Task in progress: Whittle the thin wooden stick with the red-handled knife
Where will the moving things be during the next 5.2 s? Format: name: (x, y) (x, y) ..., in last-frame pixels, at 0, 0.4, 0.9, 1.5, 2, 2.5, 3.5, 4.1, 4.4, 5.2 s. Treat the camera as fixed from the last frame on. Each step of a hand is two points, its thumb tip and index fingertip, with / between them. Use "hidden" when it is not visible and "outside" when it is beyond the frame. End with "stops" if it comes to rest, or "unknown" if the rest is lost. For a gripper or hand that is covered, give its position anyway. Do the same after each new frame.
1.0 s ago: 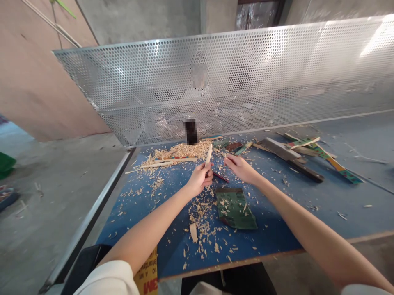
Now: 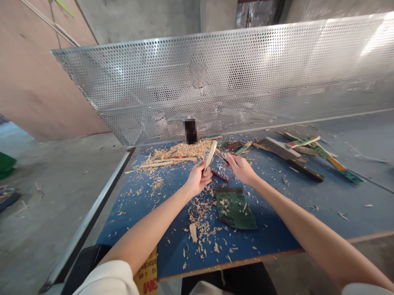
thin pale wooden stick: (207, 162) (209, 160) (211, 164) (210, 162) (213, 164) (213, 166) (222, 174) (212, 176) (212, 175) (209, 182)
red-handled utility knife: (230, 161) (226, 165) (227, 166) (227, 167) (224, 168) (223, 170) (237, 157) (228, 165) (231, 161) (227, 167)
left hand: (210, 162)/(207, 165) (212, 162)/(210, 165) (217, 166)/(214, 165) (218, 166)/(215, 163) (221, 168)/(217, 172) (222, 169)/(216, 171) (230, 180)/(223, 180) (219, 166)/(219, 171) (218, 164)/(218, 171) (218, 168)/(215, 173)
right hand: (227, 156)/(228, 167) (221, 162)/(228, 169) unknown

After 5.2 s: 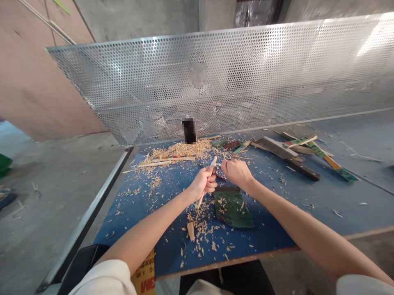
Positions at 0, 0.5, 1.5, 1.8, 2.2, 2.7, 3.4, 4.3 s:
thin pale wooden stick: (207, 182) (216, 186) (208, 183) (206, 182) (202, 175) (217, 193) stops
red-handled utility knife: (223, 166) (244, 148) (234, 157) (231, 155) (232, 172) stops
black-handled cleaver: (286, 157) (286, 157) (286, 157) (286, 157) (286, 157) (285, 153) (252, 178) (249, 192)
left hand: (216, 168)/(213, 172) (229, 174)/(225, 179) (219, 165)/(218, 170) (218, 168)/(217, 173) (210, 174)/(208, 178) (229, 194)/(229, 191) (231, 195)/(220, 198) (227, 185)/(225, 192)
right hand: (223, 161)/(227, 171) (247, 145)/(246, 153) (235, 155)/(232, 158) (232, 154)/(234, 164) (259, 151)/(266, 148) (285, 161)/(294, 161) (247, 187)/(257, 197) (254, 197)/(261, 213)

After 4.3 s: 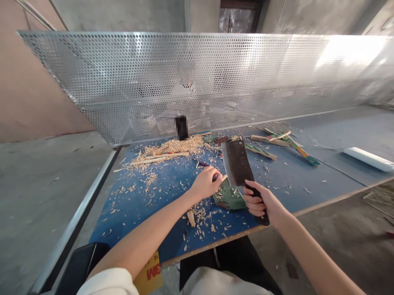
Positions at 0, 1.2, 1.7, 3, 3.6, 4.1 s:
thin pale wooden stick: (212, 184) (212, 185) (208, 177) (199, 135) (189, 180) (190, 178)
red-handled utility knife: (220, 154) (220, 154) (220, 154) (220, 154) (228, 152) (224, 152)
black-handled cleaver: (242, 175) (253, 169) (260, 147) stops
yellow 3M sandpaper sheet: (149, 270) (149, 270) (149, 270) (159, 231) (167, 226) (167, 226)
left hand: (222, 174)/(220, 180) (223, 179)/(218, 181) (217, 174)/(217, 175) (209, 131)/(203, 135) (197, 164)/(194, 167) (198, 163)/(200, 161)
right hand: (245, 181)/(251, 194) (255, 174)/(260, 185) (259, 150)/(266, 156) (175, 237)/(175, 230) (221, 152)/(223, 153) (221, 155)/(220, 151)

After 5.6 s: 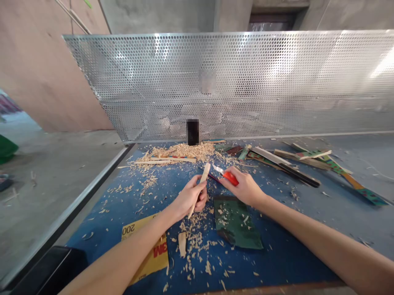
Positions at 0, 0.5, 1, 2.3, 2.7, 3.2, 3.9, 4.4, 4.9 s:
thin pale wooden stick: (199, 189) (196, 192) (191, 186) (195, 193) (195, 193) (194, 181) (201, 169) (195, 171) (205, 169)
red-handled utility knife: (228, 176) (230, 170) (223, 192) (214, 203) (215, 203) (217, 197) (219, 186) (213, 189) (218, 190)
left hand: (209, 181)/(209, 183) (195, 170)/(215, 184) (193, 167)/(193, 177) (199, 172)/(196, 172) (199, 172)/(196, 172) (198, 146)/(196, 163) (207, 138)/(203, 155) (191, 135)/(193, 152) (217, 142)/(214, 157)
right hand: (221, 180)/(224, 177) (222, 173)/(226, 178) (214, 196)/(218, 193) (215, 206)/(205, 199) (214, 207)/(205, 200) (214, 201)/(211, 195) (219, 189)/(213, 187) (213, 189)/(208, 187) (219, 192)/(212, 188)

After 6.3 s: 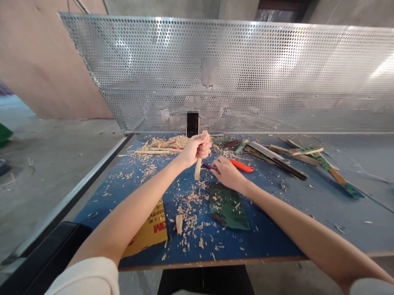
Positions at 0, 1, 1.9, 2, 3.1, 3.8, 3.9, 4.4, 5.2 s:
slim dark purple hand tool: (211, 168) (207, 169) (206, 171) (206, 170) (207, 172) (211, 170) (211, 171) (209, 171) (203, 174)
left hand: (210, 131)/(202, 146) (209, 130)/(198, 144) (193, 124)/(191, 143) (200, 125)/(197, 144) (204, 127)/(198, 146) (210, 128)/(202, 147) (214, 130)/(205, 148) (208, 127)/(202, 147) (199, 127)/(196, 144)
right hand: (212, 169)/(214, 170) (218, 172)/(210, 168) (214, 178)/(205, 170) (217, 178)/(205, 170) (218, 179)/(207, 173) (212, 176)/(209, 174) (212, 176)/(210, 176) (219, 179)/(203, 171) (206, 177)/(209, 179)

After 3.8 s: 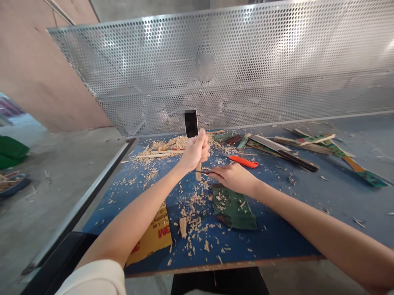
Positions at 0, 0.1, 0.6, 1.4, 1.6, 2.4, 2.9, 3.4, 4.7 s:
left hand: (204, 127)/(199, 147) (209, 128)/(202, 148) (203, 126)/(199, 147) (193, 127)/(193, 145) (193, 125)/(193, 144) (205, 139)/(201, 150) (203, 138)/(200, 149) stops
right hand: (213, 176)/(210, 174) (213, 176)/(212, 176) (220, 178)/(203, 171) (208, 178)/(211, 179) (207, 178)/(211, 180) (211, 177)/(213, 176) (210, 177)/(214, 177) (214, 184)/(213, 182) (210, 173)/(211, 174)

